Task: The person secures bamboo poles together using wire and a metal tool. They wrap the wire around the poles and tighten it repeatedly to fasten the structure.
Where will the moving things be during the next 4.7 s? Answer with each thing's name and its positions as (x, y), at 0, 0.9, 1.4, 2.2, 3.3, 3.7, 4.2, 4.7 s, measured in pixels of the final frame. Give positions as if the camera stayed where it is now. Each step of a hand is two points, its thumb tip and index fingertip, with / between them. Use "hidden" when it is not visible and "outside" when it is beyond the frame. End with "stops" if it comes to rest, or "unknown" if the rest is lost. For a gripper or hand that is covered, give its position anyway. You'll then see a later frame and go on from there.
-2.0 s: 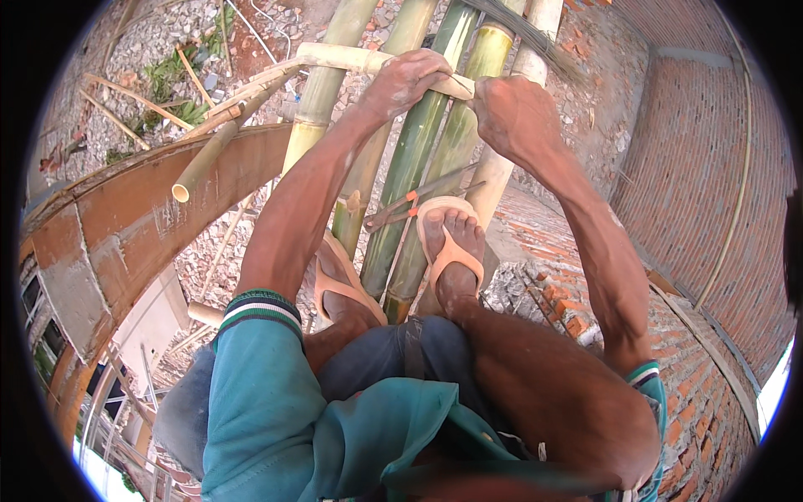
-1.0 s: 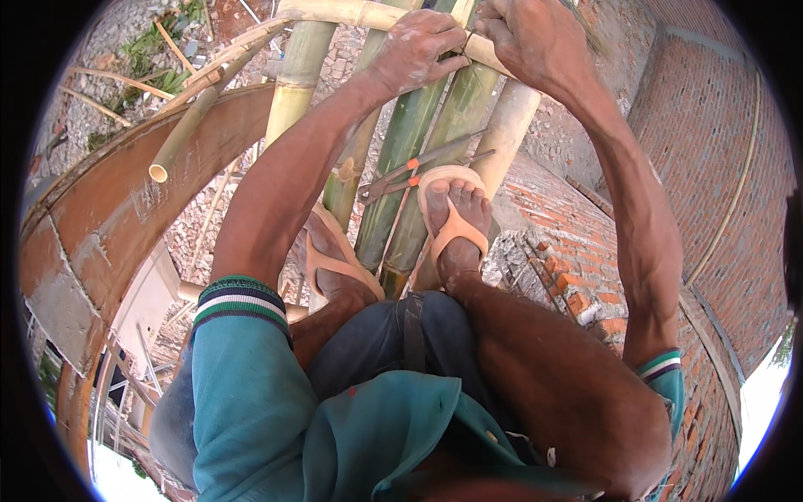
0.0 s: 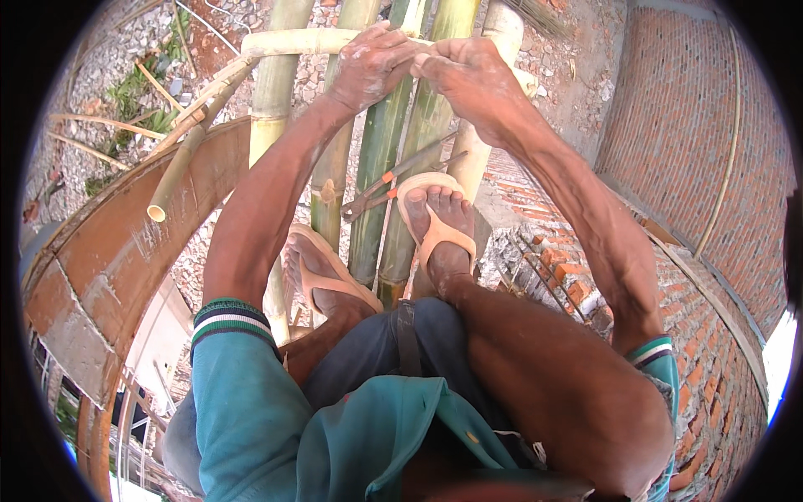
metal pincers with orange bands: (390, 184) (384, 191) (515, 16) (566, 70) (544, 99) (528, 85) (479, 115) (463, 118)
length of thin tie wire: (420, 50) (449, 69) (449, 69) (449, 69) (449, 69) (449, 69) (449, 69) (422, 75)
left hand: (419, 61)/(417, 53) (222, 58)/(240, 67) (239, 33)/(274, 35) (237, 26)/(263, 33) (236, 38)/(256, 42) (243, 41)/(257, 43) (257, 30)/(267, 31) (264, 27)/(275, 29)
right hand: (421, 61)/(425, 75) (386, 199)/(397, 173) (483, 35)/(504, 26) (562, 94)/(561, 95) (568, 118)/(567, 115) (538, 105)/(548, 104) (478, 132)/(485, 134) (463, 103)/(465, 144)

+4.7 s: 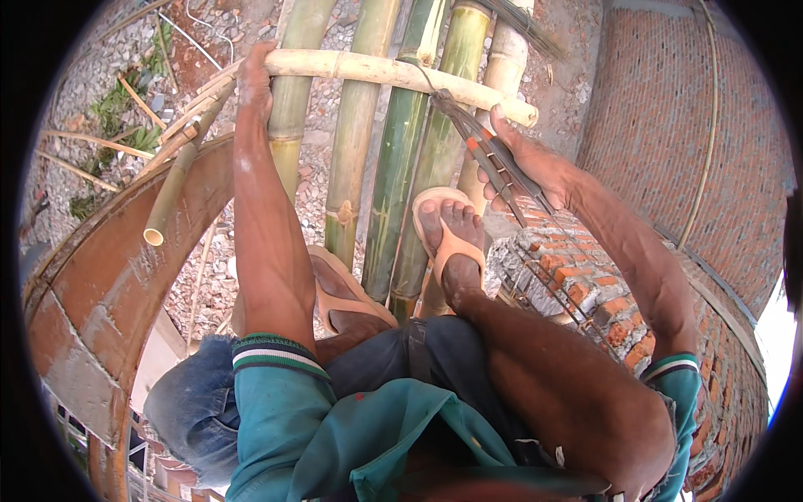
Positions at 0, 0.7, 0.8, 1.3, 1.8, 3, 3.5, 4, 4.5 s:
metal pincers with orange bands: (481, 142) (481, 131) (481, 130) (473, 134) (472, 131) (512, 100) (510, 107) (505, 116) (495, 137)
length of thin tie wire: (445, 100) (462, 96) (462, 94) (460, 98) (463, 90) (439, 79) (438, 88) (434, 89) (426, 89)
left hand: (270, 40)/(279, 43) (271, 41)/(281, 44) (271, 41)/(281, 44) (254, 35)/(273, 37) (390, 70)/(407, 94) (479, 63)/(477, 67) (479, 79)/(491, 87) (473, 81)/(487, 90) (470, 74)/(489, 100)
right hand: (481, 127)/(479, 164) (473, 156)/(475, 153) (474, 152)/(477, 152) (462, 153)/(465, 157) (462, 145)/(458, 156) (530, 155)/(553, 109) (551, 134)/(563, 128) (540, 154)/(541, 110) (514, 173)/(520, 182)

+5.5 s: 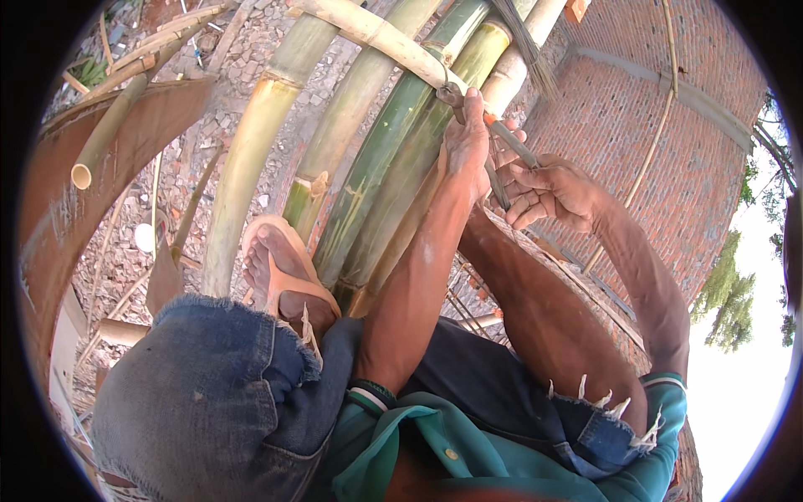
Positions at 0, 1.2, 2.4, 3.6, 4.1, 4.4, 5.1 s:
metal pincers with orange bands: (491, 129) (494, 126) (486, 134) (491, 142) (476, 151) (497, 149) (490, 152)
left hand: (471, 91)/(490, 116) (451, 90)/(445, 109) (433, 83)/(448, 68) (462, 144)/(505, 129) (489, 154)/(486, 146) (492, 139)/(492, 134) (480, 149)/(477, 144)
right hand: (515, 167)/(505, 176) (504, 164)/(509, 163) (495, 155)/(494, 145) (494, 151)/(489, 138) (484, 202)/(490, 192) (526, 165)/(525, 156) (492, 184)/(499, 177)

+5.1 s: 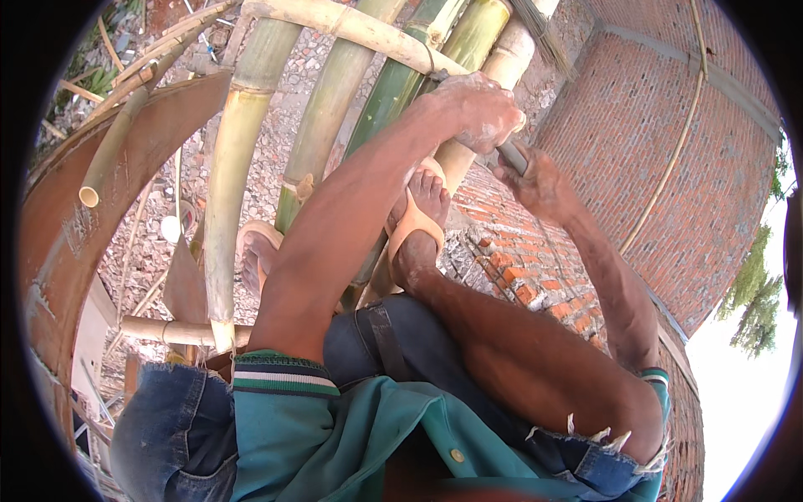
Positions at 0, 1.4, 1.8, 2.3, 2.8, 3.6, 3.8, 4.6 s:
metal pincers with orange bands: (497, 138) (489, 143) (493, 146) (487, 143) (458, 136) (455, 139) (456, 141) (450, 144)
left hand: (485, 135)/(483, 129) (502, 140)/(511, 135) (490, 148)/(497, 146) (482, 149)/(487, 145) (470, 165)/(479, 159) (475, 176)/(487, 166) (458, 176)/(468, 163) (436, 163)/(435, 157)
right hand: (500, 174)/(509, 165) (512, 174)/(531, 155) (510, 174)/(517, 165) (496, 169)/(507, 168) (441, 203)/(446, 204) (455, 187)/(448, 208) (449, 197)/(440, 208) (468, 184)/(455, 182)

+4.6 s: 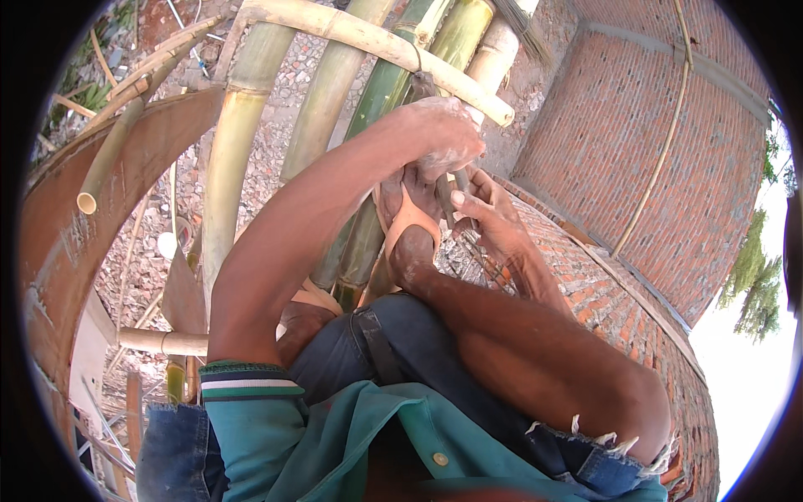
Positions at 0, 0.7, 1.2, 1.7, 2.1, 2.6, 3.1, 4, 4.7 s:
metal pincers with orange bands: (442, 141) (446, 131) (462, 129) (479, 170) (518, 135) (540, 128) (479, 21) (464, 35) (440, 25)
length of thin tie wire: (419, 65) (418, 69) (421, 63) (421, 63) (421, 63) (421, 63) (421, 63) hidden (460, 129)
left hand: (429, 160)/(427, 155) outside outside outside/(247, 6) (224, 8)/(231, 6) outside/(241, 4) (191, 32)/(173, 33) (465, 56)/(442, 55) (423, 32)/(394, 58)
right hand: (462, 177)/(449, 177) (454, 179)/(462, 173) (465, 167)/(468, 169) (483, 206)/(481, 205) (525, 163)/(520, 165) (562, 154)/(557, 156) (509, 82)/(513, 52) (494, 96)/(496, 98) (492, 150)/(494, 150)

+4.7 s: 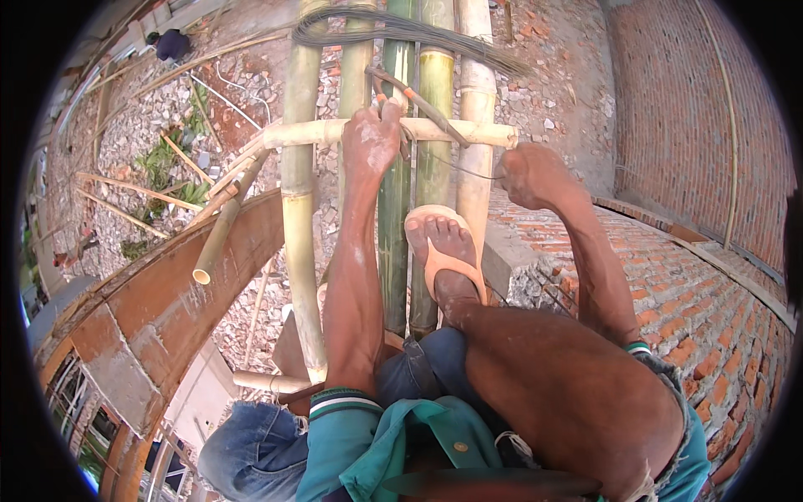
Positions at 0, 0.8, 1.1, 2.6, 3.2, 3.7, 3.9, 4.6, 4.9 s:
length of thin tie wire: (462, 169) (367, 187) (351, 189) (361, 119) (362, 126) (357, 167) (351, 174) (349, 183) (319, 211)
left hand: (397, 103)/(392, 131) (306, 96)/(311, 78) (303, 101)/(304, 84) (324, 123)/(310, 104) (313, 129)/(306, 120) (288, 141)/(283, 134) (271, 154)/(266, 146) (290, 141)/(304, 147) (219, 177)/(232, 175)
right hand: (505, 177)/(511, 175) (412, 172)/(417, 174) (403, 92)/(402, 78) (401, 132)/(386, 132) (410, 133)/(392, 143) (412, 208)/(415, 208) (396, 201)/(397, 221) (362, 196)/(362, 214) (352, 221)/(350, 229)

